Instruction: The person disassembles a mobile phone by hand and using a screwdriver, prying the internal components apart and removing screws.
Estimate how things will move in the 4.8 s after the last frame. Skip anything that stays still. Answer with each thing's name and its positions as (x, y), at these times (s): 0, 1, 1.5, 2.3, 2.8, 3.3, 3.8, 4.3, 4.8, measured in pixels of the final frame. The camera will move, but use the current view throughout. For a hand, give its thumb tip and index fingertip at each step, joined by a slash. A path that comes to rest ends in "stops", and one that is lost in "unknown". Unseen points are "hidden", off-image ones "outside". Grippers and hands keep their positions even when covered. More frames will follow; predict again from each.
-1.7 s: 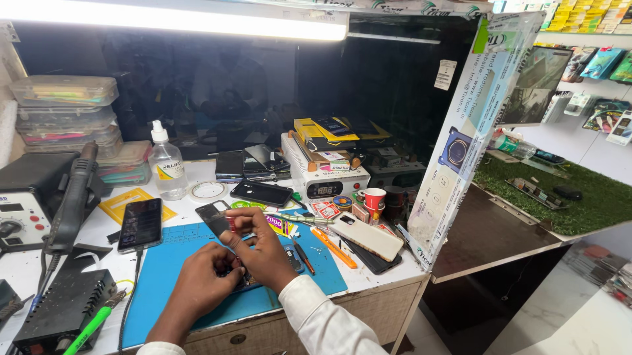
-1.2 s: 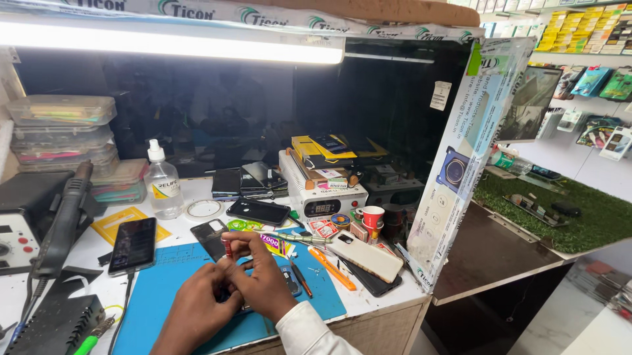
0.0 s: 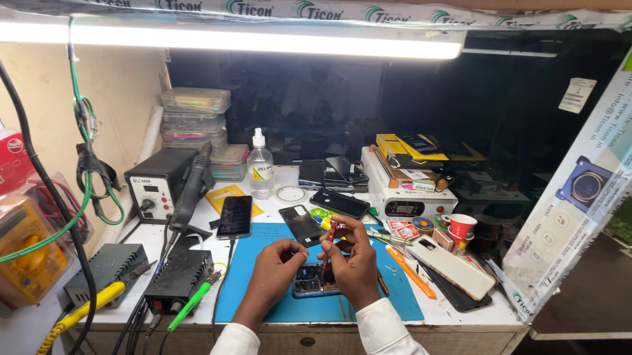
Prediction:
red precision screwdriver: (330, 238) (328, 249) (327, 248) (324, 258) (324, 259) (332, 250) (313, 251) (306, 255) (303, 251)
left hand: (303, 255)/(303, 257) (298, 247)/(305, 261) (300, 254)/(306, 258) (315, 295)/(313, 283) (319, 295)/(317, 281) (316, 297)/(312, 282) (276, 248)/(296, 246) (278, 243)/(298, 250) (280, 262)/(282, 262)
right hand: (325, 242)/(335, 219) (319, 261)/(329, 234) (317, 257)/(326, 235) (331, 252)/(329, 236) (331, 253)/(327, 237) (327, 258)/(336, 235) (308, 258)/(317, 234) (303, 260)/(309, 236) (303, 260)/(304, 239)

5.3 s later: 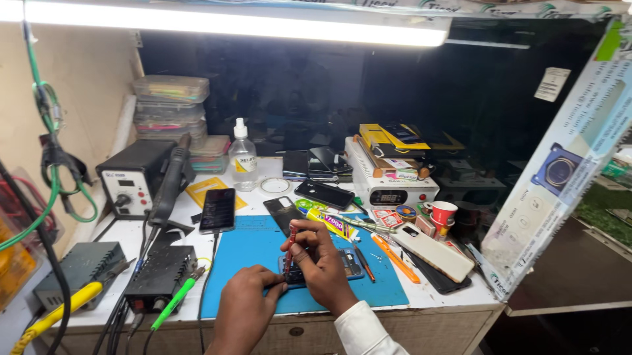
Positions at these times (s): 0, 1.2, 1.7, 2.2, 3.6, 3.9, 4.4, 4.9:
left hand: (286, 287)/(283, 277) (290, 284)/(273, 285) (250, 246)/(253, 254) (267, 273)/(270, 269) (285, 287)/(281, 281) (284, 286)/(280, 281) (288, 287)/(273, 263) (288, 288)/(276, 267)

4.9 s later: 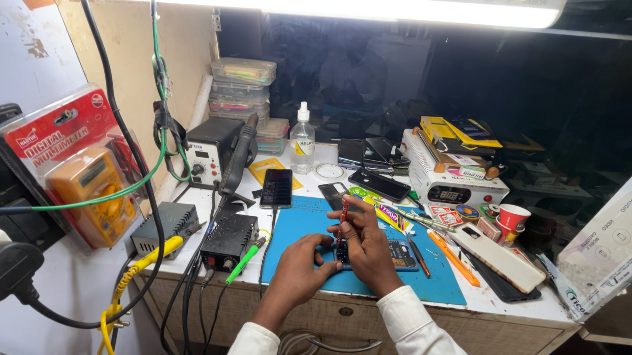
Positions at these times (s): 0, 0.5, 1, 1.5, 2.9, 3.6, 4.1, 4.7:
left hand: (341, 268)/(330, 247) (341, 269)/(332, 247) (344, 268)/(337, 250) (345, 242)/(336, 240) (348, 229)/(327, 207) (366, 242)/(340, 202) (444, 292)/(407, 162) (336, 219)/(327, 214)

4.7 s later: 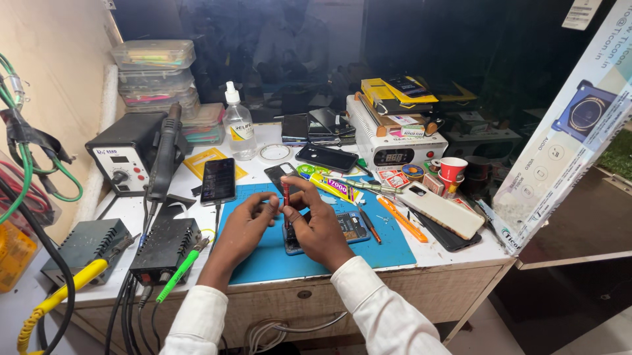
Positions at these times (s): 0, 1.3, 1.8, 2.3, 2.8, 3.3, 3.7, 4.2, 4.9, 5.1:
left hand: (278, 202)/(272, 198) (276, 236)/(281, 235) (275, 235)/(280, 234) (278, 233)/(280, 235) (279, 232)/(280, 233) (277, 234)/(280, 230) (278, 234)/(280, 232) (289, 238)/(282, 232) stops

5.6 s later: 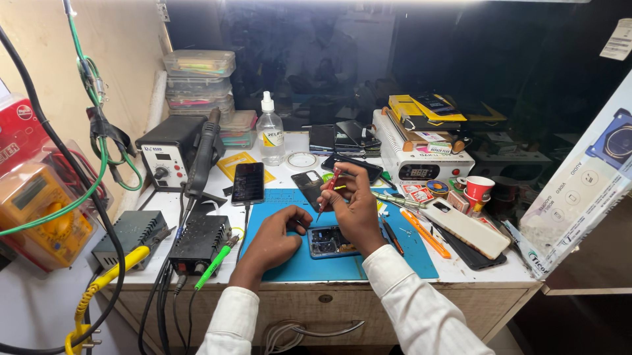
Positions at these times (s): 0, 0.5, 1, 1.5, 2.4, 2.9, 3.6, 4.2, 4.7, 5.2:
red precision screwdriver: (328, 191) (320, 199) (310, 199) (308, 198) (316, 198) (315, 193) (315, 184) (314, 184) stops
left hand: (300, 240)/(308, 227) (299, 232)/(307, 226) (304, 224)/(312, 218) (308, 220)/(311, 220) (310, 224)/(310, 217) (320, 253)/(311, 215) (315, 216)/(308, 209) (314, 214)/(308, 212) (305, 216)/(304, 194) (305, 217)/(305, 193)
right hand: (327, 192)/(337, 166) (314, 205)/(322, 178) (306, 204)/(305, 180) (302, 205)/(304, 181) (317, 195)/(319, 178) (311, 191)/(315, 175) (310, 186)/(315, 165) stops

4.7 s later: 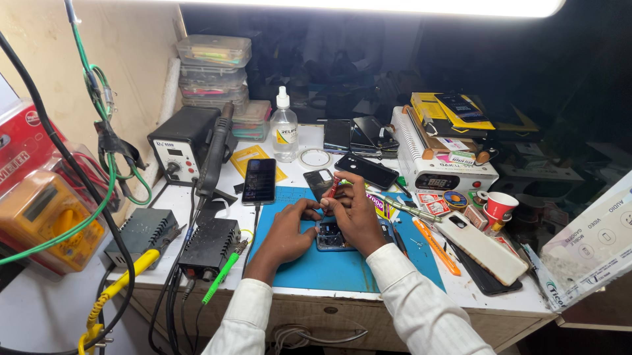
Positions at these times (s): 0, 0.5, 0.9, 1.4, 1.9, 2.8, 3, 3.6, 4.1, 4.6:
red precision screwdriver: (331, 194) (328, 195) (324, 195) (321, 192) (324, 193) (324, 192) (328, 193) (328, 192) (328, 181) (388, 142)
left hand: (317, 231)/(318, 208) (317, 232)/(318, 207) (317, 232)/(318, 207) (317, 229)/(317, 208) (316, 226)/(318, 215) (315, 226)/(320, 219) (315, 226)/(320, 219) (316, 227)/(320, 219) (335, 209)/(331, 205) (390, 276)/(383, 255)
right hand: (329, 200)/(336, 176) (326, 200)/(332, 177) (324, 200)/(324, 179) (320, 195)/(321, 179) (328, 190)/(322, 177) (332, 191)/(326, 178) (332, 189)/(329, 177) (337, 189)/(333, 176) (328, 188)/(332, 166) (386, 154)/(383, 136)

